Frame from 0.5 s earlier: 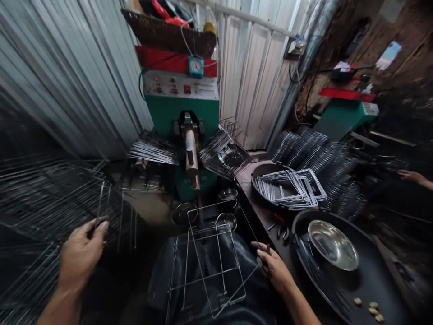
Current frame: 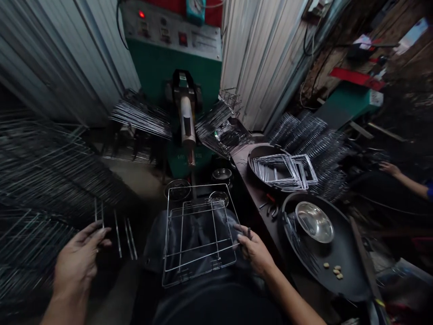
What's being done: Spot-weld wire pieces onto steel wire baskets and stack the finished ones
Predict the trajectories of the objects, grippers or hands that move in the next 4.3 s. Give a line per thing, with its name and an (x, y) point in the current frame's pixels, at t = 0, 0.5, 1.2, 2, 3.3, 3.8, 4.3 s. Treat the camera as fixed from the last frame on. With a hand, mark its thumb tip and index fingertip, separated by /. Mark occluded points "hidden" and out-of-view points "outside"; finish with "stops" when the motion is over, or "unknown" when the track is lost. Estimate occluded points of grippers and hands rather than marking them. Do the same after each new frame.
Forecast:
rectangular wire frame: (200, 227) (198, 237) (198, 239) (196, 239) (197, 239) (200, 238) (183, 213)
small bent wire piece: (114, 230) (149, 228) (161, 225) (164, 226) (164, 223) (156, 219) (144, 213)
left hand: (110, 229)/(105, 223) (150, 230)/(151, 225) (169, 235)/(164, 225) (169, 233)/(163, 224) (174, 235)/(166, 222) unknown
right hand: (236, 235)/(231, 226) (227, 254)/(226, 230) (231, 232)/(228, 227) (225, 224)/(222, 218) (225, 229)/(222, 215) (236, 219)/(231, 217) (223, 208)/(218, 200)

